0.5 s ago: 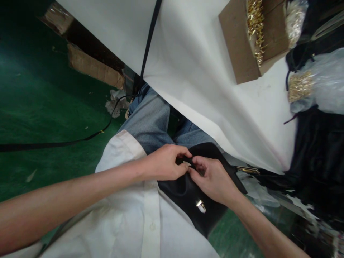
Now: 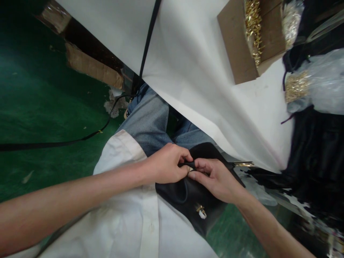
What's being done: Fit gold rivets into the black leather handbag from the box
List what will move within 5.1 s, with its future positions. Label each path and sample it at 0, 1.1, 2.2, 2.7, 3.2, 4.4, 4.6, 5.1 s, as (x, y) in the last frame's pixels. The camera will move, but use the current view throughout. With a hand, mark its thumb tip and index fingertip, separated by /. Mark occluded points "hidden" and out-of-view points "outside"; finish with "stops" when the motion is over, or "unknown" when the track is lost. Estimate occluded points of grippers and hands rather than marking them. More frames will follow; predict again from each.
black leather handbag: (196, 192) (200, 196) (198, 195) (196, 196) (197, 196) (197, 199) (197, 199) (200, 202)
left hand: (188, 168)/(194, 166) (186, 172)/(195, 164) (189, 170)/(192, 168) (189, 167)/(192, 167) (189, 168)/(193, 168) (191, 169)/(195, 168) (191, 170)/(194, 169) (194, 170)/(195, 175)
right hand: (189, 173)/(194, 178) (188, 174)/(191, 175) (189, 171)/(193, 177) (197, 174)/(189, 171) (197, 173)/(193, 173) (195, 171)/(191, 176) (194, 171)/(193, 163) (194, 172)/(192, 159)

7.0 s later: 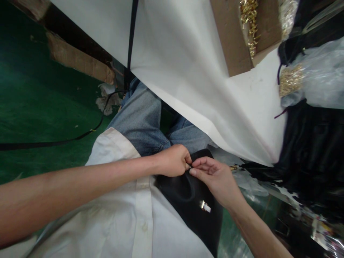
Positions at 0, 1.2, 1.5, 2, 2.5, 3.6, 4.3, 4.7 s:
left hand: (186, 169)/(190, 174) (185, 173)/(191, 178) (190, 172)/(193, 174) (196, 175)/(192, 175) (190, 173)/(194, 176) (187, 170)/(190, 174) stops
right hand: (189, 170)/(192, 167) (189, 175)/(190, 168) (191, 172)/(193, 166) (191, 173)/(194, 167) (195, 175)/(194, 167) (191, 171)/(190, 164) (195, 173)/(190, 169) (198, 173)/(193, 176)

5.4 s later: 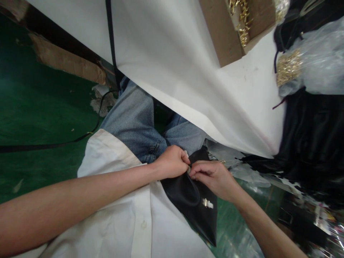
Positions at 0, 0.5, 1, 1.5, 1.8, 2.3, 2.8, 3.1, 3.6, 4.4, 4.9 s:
black leather handbag: (195, 195) (196, 195) (196, 198) (196, 193) (194, 192) (193, 189) (195, 186) (195, 187) stops
left hand: (187, 169)/(191, 169) (185, 168)/(189, 171) (184, 167)/(189, 170) (186, 171)/(190, 162) (189, 164)/(191, 163) (187, 168)/(187, 159) (190, 165)/(190, 158) (190, 162)/(191, 159) (186, 163)/(188, 160) (185, 165)/(186, 160) (184, 165)/(184, 161)
right hand: (191, 174)/(190, 180) (188, 173)/(186, 174) (187, 174)/(189, 171) (190, 172)/(191, 168) (192, 168)/(193, 163) (190, 164)/(192, 158) (191, 162)/(192, 158) (190, 161)/(191, 157) (190, 161)/(189, 157) (189, 166)/(187, 157) (188, 167)/(187, 158)

